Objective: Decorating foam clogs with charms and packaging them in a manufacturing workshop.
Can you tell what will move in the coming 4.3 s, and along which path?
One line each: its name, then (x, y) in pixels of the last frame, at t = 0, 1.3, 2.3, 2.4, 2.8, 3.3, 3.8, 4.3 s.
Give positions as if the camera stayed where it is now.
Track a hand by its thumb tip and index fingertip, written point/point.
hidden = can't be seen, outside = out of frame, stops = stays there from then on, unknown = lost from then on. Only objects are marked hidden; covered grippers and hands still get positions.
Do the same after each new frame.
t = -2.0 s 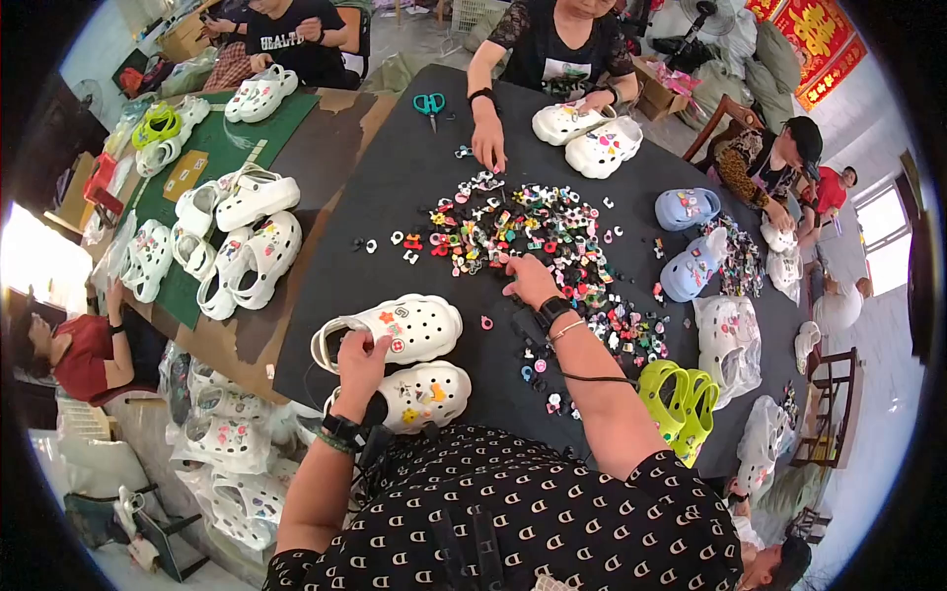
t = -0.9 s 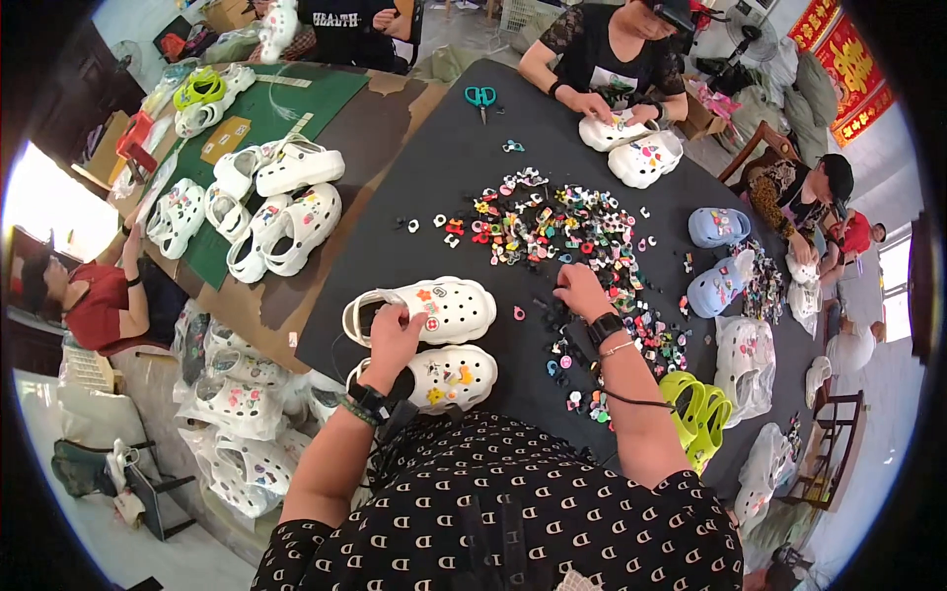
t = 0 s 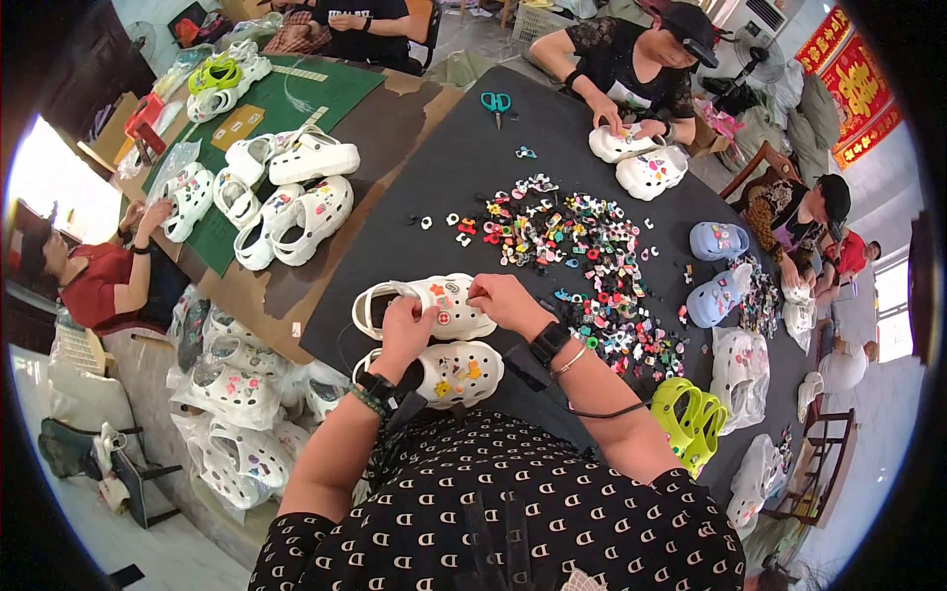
left hand: (437, 310)/(419, 316) (438, 309)/(420, 317) (444, 309)/(426, 316) (439, 307)/(421, 315) (438, 310)/(420, 318) (440, 311)/(421, 320) (416, 334)/(405, 314) (400, 345)/(401, 328)
right hand: (474, 302)/(475, 295) (456, 310)/(455, 274) (466, 315)/(472, 307) (461, 316)/(472, 299) (456, 321)/(471, 270) (453, 320)/(472, 268) (457, 319)/(460, 309) (524, 317)/(535, 313)

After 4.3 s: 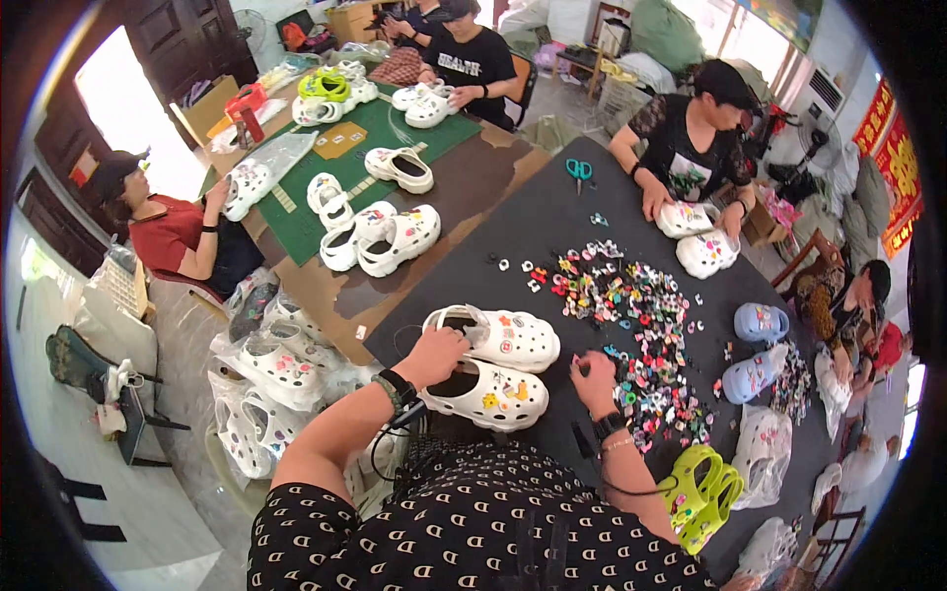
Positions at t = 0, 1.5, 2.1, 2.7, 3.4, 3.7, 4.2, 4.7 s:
white clog with orange flower charm: (496, 337) (393, 185) stops
white clog with yellow charms: (488, 394) (335, 192) stops
lime green clog: (690, 486) (690, 486) (669, 496) (674, 487) (530, 343) (516, 343) stops
lime green clog: (713, 507) (713, 507) (718, 493) (721, 464) (498, 405) (488, 402) (522, 407) (522, 407)
left hand: (456, 367)/(461, 352) (441, 309)/(445, 295) (510, 367)/(515, 354) (470, 368)/(472, 358) (439, 362)/(442, 352) (444, 363)/(446, 353) (490, 374)/(489, 359) (502, 346)/(508, 334)
right hand: (572, 367)/(582, 364) (607, 408)/(614, 395) (688, 495)/(710, 498) (696, 481)/(707, 464) (492, 373)/(495, 373) (487, 376)/(484, 364) (624, 424)/(625, 418) (630, 440)/(631, 437)

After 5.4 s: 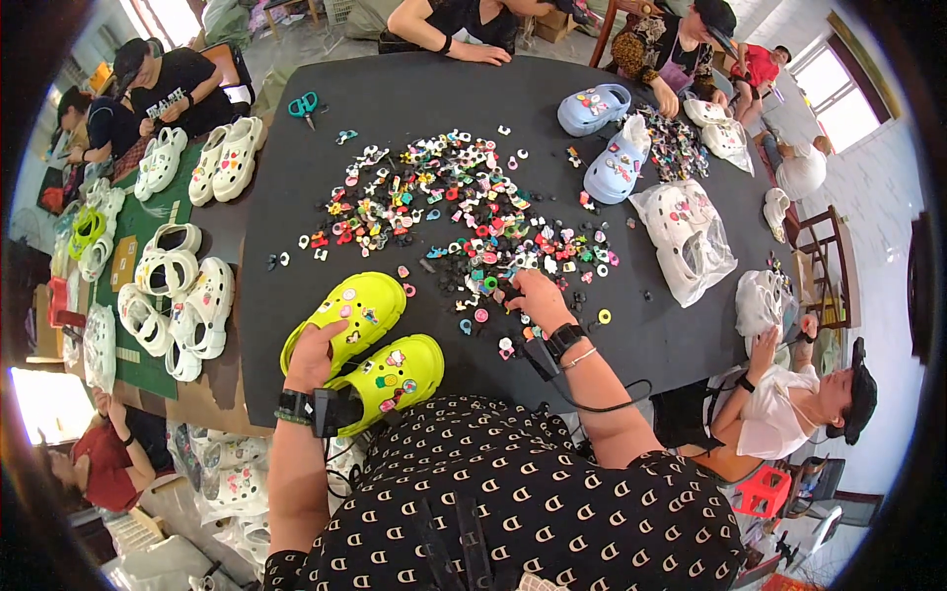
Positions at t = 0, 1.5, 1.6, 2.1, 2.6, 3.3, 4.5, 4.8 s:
left hand: (344, 323)/(349, 317) (351, 319)/(353, 316) (354, 318)/(355, 315) (354, 314)/(357, 317) (344, 326)/(348, 311) (363, 343)/(356, 317) (369, 339)/(359, 315) (371, 338)/(362, 315)
right hand: (510, 305)/(520, 288) (529, 262)/(531, 253) (503, 270)/(505, 262) (376, 319)/(366, 316) (354, 318)/(356, 316) (363, 330)/(356, 278) (380, 324)/(369, 269) (378, 326)/(368, 273)

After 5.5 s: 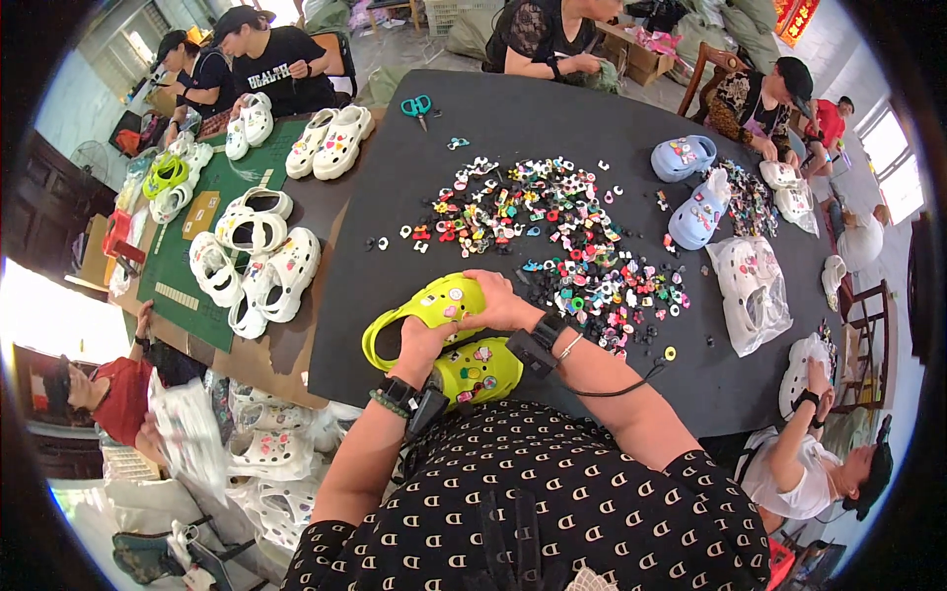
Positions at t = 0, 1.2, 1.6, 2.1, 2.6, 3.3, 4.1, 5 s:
lime green clog: (473, 372) (463, 379) (468, 377) (464, 374) (462, 367) (461, 367) (456, 368) (452, 368)
left hand: (459, 324)/(451, 307) (422, 374)/(429, 377) (440, 367)/(436, 375) (454, 369)/(442, 366) (447, 356)/(433, 356) (452, 354)/(436, 371) (456, 350)/(441, 362) (457, 349)/(445, 357)
right hand: (461, 325)/(465, 273) (546, 317)/(547, 306) (617, 336)/(619, 332) (590, 340)/(598, 331) (580, 328)/(583, 319) (555, 322)/(560, 306) (520, 346)/(518, 340) (485, 357)/(491, 353)

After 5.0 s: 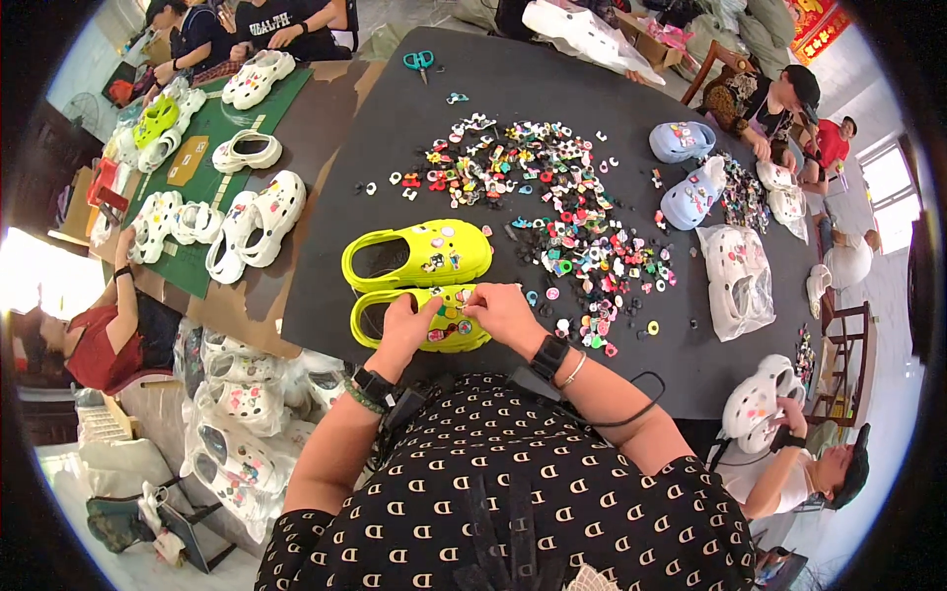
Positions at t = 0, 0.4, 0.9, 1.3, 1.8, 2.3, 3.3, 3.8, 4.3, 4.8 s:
lime green clog: (419, 256) (419, 256) (419, 256) (419, 256) (419, 256) (419, 256) (387, 254) (259, 152) (260, 144) (260, 144)
lime green clog: (432, 318) (433, 318) (431, 318) (433, 318) (432, 318) (438, 320) (411, 311) (220, 185) (210, 188) (210, 188)
left hand: (438, 300)/(424, 309) (438, 303)/(423, 311) (438, 305)/(429, 305) (434, 305)/(427, 301) (438, 304)/(428, 303) (428, 321)/(411, 321) (380, 296)/(372, 283) (221, 206)/(214, 207) (278, 226)/(267, 216) (394, 279)/(392, 257)
right hand: (467, 311)/(473, 307) (469, 314)/(479, 280) (458, 316)/(479, 273) (461, 314)/(484, 271) (456, 312)/(481, 279) (488, 310)/(492, 288) (523, 326)/(529, 289) (522, 331)/(530, 294) (506, 326)/(515, 289) (541, 319)/(536, 293)

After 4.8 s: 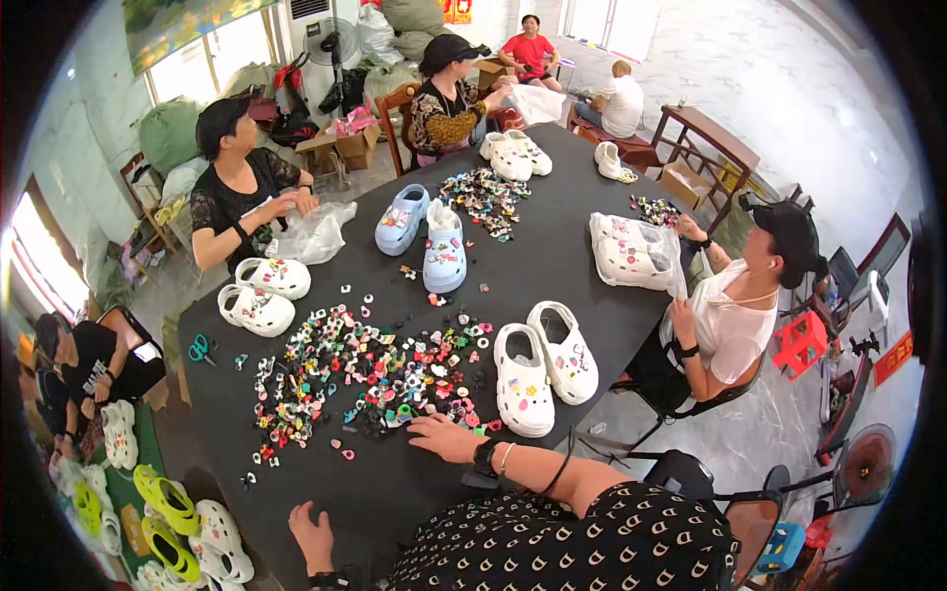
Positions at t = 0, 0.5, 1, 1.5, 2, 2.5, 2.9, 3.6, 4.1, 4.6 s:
white clog with colorful charms: (522, 380) (522, 379) (521, 378) (493, 387) (349, 521) (355, 535) (370, 529) stops
white clog with cartoon charms: (564, 352) (561, 335) (558, 338) (540, 355) (335, 465) (319, 493) (327, 489) (346, 483) (348, 482) (355, 476)
left hand: (326, 518)/(309, 506) (341, 509)/(328, 497) (343, 515)/(332, 504) (341, 519)/(332, 509) (323, 556)/(317, 549) (321, 552)/(312, 544) (318, 495)/(302, 492) (341, 479)/(343, 481) (342, 472)/(352, 474) (355, 475)/(357, 463)
right hand: (434, 451)/(412, 441) (533, 379)/(536, 351) (540, 394)/(537, 362) (519, 400)/(515, 375) (353, 508)/(356, 502) (374, 519)/(355, 522) (434, 459)/(431, 458) (416, 416)/(410, 408) (390, 395)/(379, 380) (403, 375)/(398, 368)

